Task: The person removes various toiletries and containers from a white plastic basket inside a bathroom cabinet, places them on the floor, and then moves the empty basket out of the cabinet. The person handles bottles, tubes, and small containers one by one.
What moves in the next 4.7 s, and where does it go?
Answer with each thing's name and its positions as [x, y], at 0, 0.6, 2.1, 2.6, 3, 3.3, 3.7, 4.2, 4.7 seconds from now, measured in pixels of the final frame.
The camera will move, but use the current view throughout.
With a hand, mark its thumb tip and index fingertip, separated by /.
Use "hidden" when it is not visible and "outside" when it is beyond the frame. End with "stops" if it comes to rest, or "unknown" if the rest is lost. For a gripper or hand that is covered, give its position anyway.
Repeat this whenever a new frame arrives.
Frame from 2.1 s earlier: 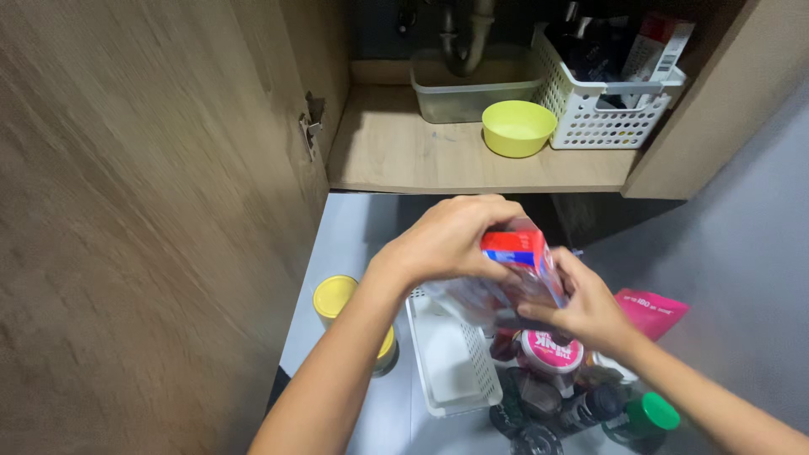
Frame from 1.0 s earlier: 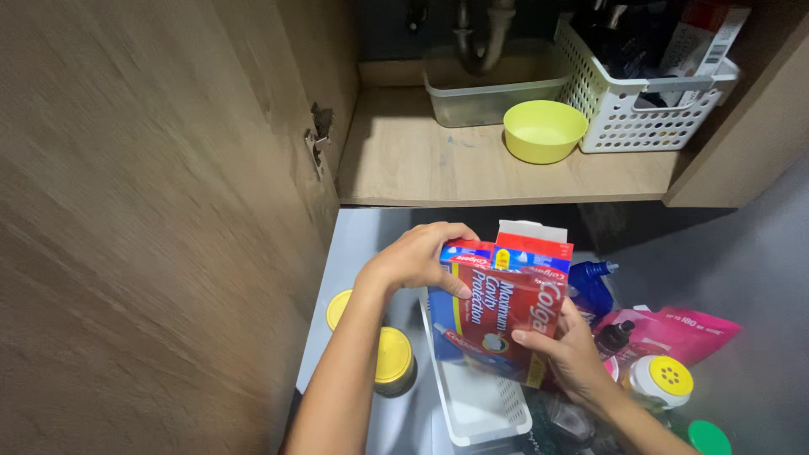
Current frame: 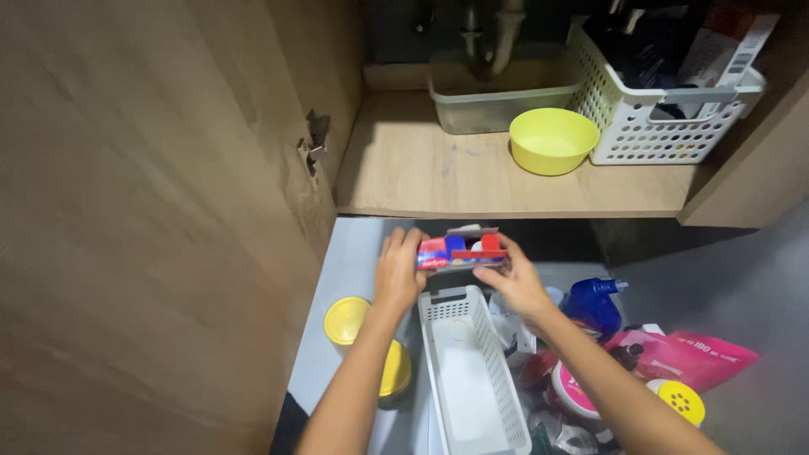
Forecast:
red Colgate toothpaste pack: [459, 257] [456, 250] [500, 277] stops
yellow plastic bowl: [554, 140] [554, 140] [538, 145] [448, 159] [421, 148] stops
white perforated basket with gray handles: [660, 111] [660, 111] [660, 111] [660, 111] [660, 111] [635, 115] [635, 118] [653, 123] [661, 120]
left hand: [428, 269]/[424, 240] [433, 273]/[424, 246] [475, 261]/[465, 227] [471, 234]/[481, 193] [466, 236]/[478, 197] [480, 233]/[495, 192] [487, 230]/[507, 191] [502, 227]/[526, 188] [557, 209]/[595, 167]
right hand: [477, 271]/[491, 235] [472, 266]/[482, 236] [552, 174]/[566, 137] [484, 190]/[487, 161] [603, 152]/[638, 105] [617, 120]/[643, 96] [619, 117]/[623, 109] [615, 120]/[617, 112] [608, 117]/[614, 109]

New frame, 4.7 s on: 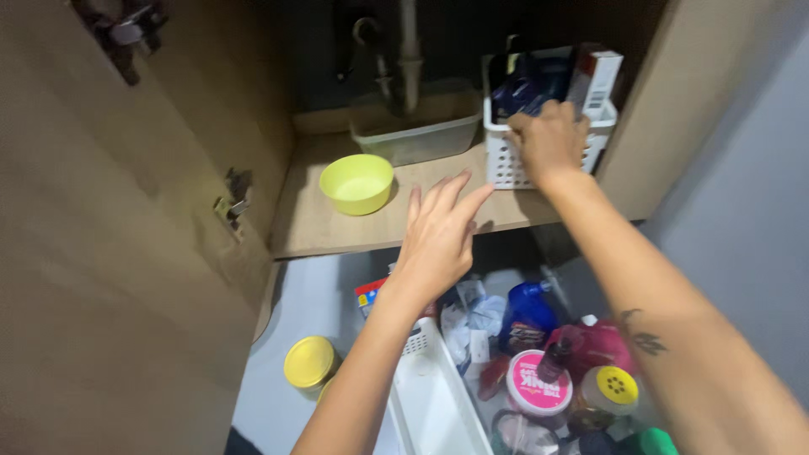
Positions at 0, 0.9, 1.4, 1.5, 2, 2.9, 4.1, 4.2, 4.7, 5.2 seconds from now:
white perforated basket with gray handles: [544, 131] [560, 126] [553, 128] [553, 130] [544, 170] [535, 217] [450, 360] [450, 352] [444, 363] [444, 373]
left hand: [468, 227]/[489, 184] [504, 182]/[526, 126] [493, 174]/[493, 120] [488, 171]/[493, 119] [488, 188]/[485, 167] [477, 194]/[486, 180] [403, 397]/[386, 321] [405, 391]/[387, 323] [404, 399]/[385, 338] [404, 383]/[363, 337]
right hand: [507, 134]/[511, 126] [522, 142]/[514, 130] [503, 140]/[500, 131] [500, 141]/[499, 131] [526, 158]/[539, 145] [603, 224]/[596, 216] [513, 399]/[491, 362] [506, 393]/[485, 354] [500, 398]/[479, 358] [502, 402]/[491, 377]

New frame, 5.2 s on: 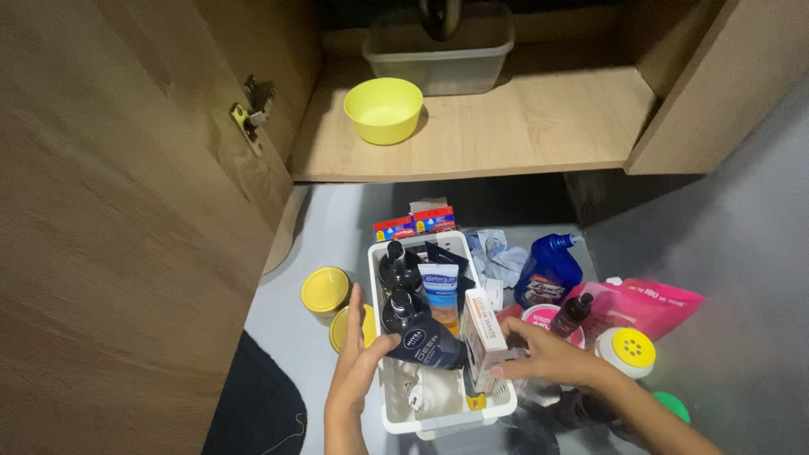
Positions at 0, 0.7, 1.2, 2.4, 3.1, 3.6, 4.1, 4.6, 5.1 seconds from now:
yellow plastic bowl: [383, 110] [383, 110] [383, 110] [383, 110] [383, 110] [383, 110] [383, 110] [383, 110] [433, 145]
white perforated basket with gray handles: [439, 334] [442, 338] [454, 323] [452, 323] [447, 338] [452, 351] stops
clear plastic tub: [437, 57] [437, 57] [437, 57] [437, 57] [437, 57] [508, 84] [500, 93] [489, 96] [489, 96]
left hand: [394, 341]/[356, 287] [406, 363]/[372, 313] [400, 358]/[381, 301] [408, 352]/[400, 295] [401, 363]/[401, 313] [408, 337]/[401, 275] [475, 254]/[488, 200] [457, 241]/[458, 199] [425, 269]/[415, 231]
right hand: [497, 374]/[489, 345] [494, 381]/[482, 328] [507, 375]/[492, 325] [515, 377]/[509, 338] [516, 279]/[524, 270] [564, 95]/[580, 71] [559, 95]/[579, 79] [551, 115]/[558, 96] [452, 163]/[459, 120]

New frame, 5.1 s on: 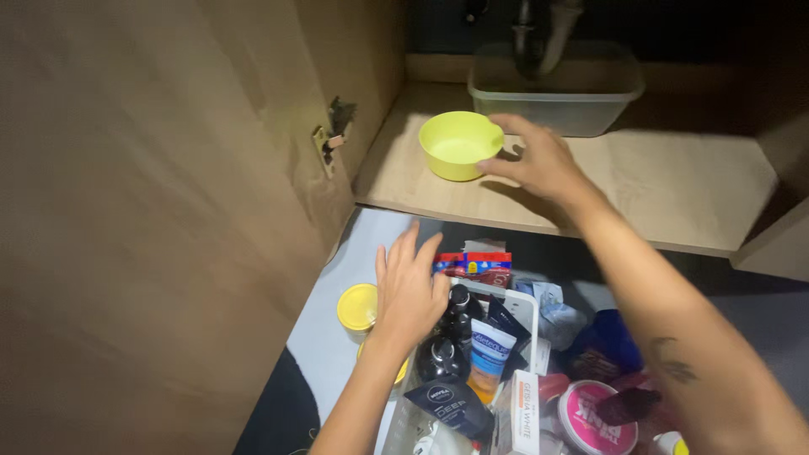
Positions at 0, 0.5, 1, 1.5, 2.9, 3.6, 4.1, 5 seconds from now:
yellow plastic bowl: [461, 145] [451, 142] [483, 172] [462, 253] [263, 422] stops
Geisha White soap box: [520, 412] [520, 412] [520, 412] [520, 412] [497, 389] [574, 350] [583, 363] [570, 370]
dark blue Nivea Men Deep tube: [449, 406] [449, 406] [449, 406] [449, 406] [449, 406] [435, 370] [426, 366] [415, 392]
left hand: [440, 277]/[433, 236] [437, 278]/[433, 238] [426, 312]/[425, 273] [407, 294]/[401, 268] [366, 382]/[349, 354] [422, 369]/[419, 360] [411, 366]/[406, 360] [382, 374]/[382, 365]
right hand: [481, 168]/[494, 123] [466, 172]/[484, 160] [512, 213]/[526, 194] [506, 300]/[513, 277] [500, 422]/[499, 334] [601, 386]/[627, 299] [609, 412]/[633, 314] [632, 401]/[621, 297]

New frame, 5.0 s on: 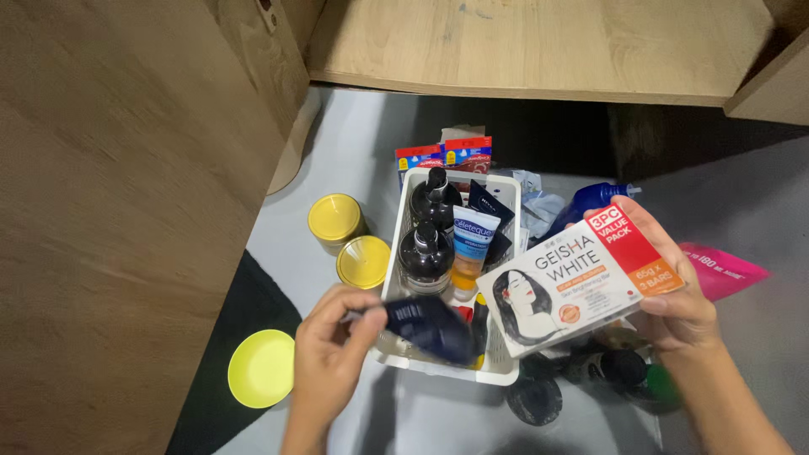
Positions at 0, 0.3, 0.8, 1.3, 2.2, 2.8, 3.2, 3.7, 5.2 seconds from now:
Geisha White soap box: [579, 281] [544, 287] [537, 284] [536, 285] [504, 312] [492, 319] [498, 333] [515, 321] [495, 306]
dark blue Nivea Men Deep tube: [427, 326] [475, 443] [482, 431] [474, 428] [461, 439] stops
left hand: [382, 314]/[380, 305] [462, 434]/[459, 421] [449, 426]/[464, 413] [455, 441]/[457, 412] [503, 345]/[466, 263] [491, 346]/[456, 269] [502, 360]/[454, 271] [502, 373]/[457, 263] [488, 354]/[444, 267]
right hand: [637, 301]/[617, 203] [601, 305]/[580, 210] [587, 307]/[576, 220] [568, 314]/[569, 221] [548, 306]/[536, 246] [532, 318]/[524, 293] [533, 335]/[526, 320] [574, 312]/[560, 299] [536, 300]/[536, 251]

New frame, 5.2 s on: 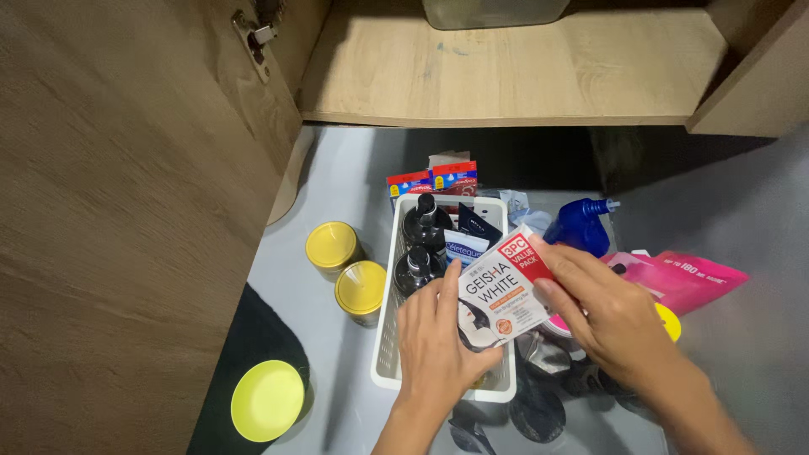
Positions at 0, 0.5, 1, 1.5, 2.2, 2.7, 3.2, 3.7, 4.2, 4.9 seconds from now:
Geisha White soap box: [502, 288] [560, 296] [578, 343] [600, 391] [619, 402] stops
blue and orange Celeteque tube: [463, 249] [463, 249] [463, 249] [463, 249] [463, 249] [463, 252] [465, 274] [477, 271] [496, 238] [355, 285]
black pump bottle: [416, 273] [416, 273] [416, 273] [416, 273] [436, 276] [431, 265] [426, 262] [425, 261] [428, 263] [322, 326]
left hand: [496, 345]/[451, 260] [509, 338]/[469, 270] [500, 325]/[498, 294] [435, 319]/[452, 290] [437, 271]/[415, 235] [435, 255]/[420, 228] [426, 265]/[418, 236] [428, 266]/[418, 241] [429, 257]/[411, 229] [325, 323]/[308, 306]
right hand: [541, 288]/[539, 241] [595, 285]/[580, 240] [589, 354]/[566, 285] [602, 364]/[583, 354] [489, 248]/[493, 224] [474, 228]/[483, 213] [487, 274]/[497, 266] [507, 265]/[514, 260] [542, 214]/[549, 218] [414, 250]/[422, 253]

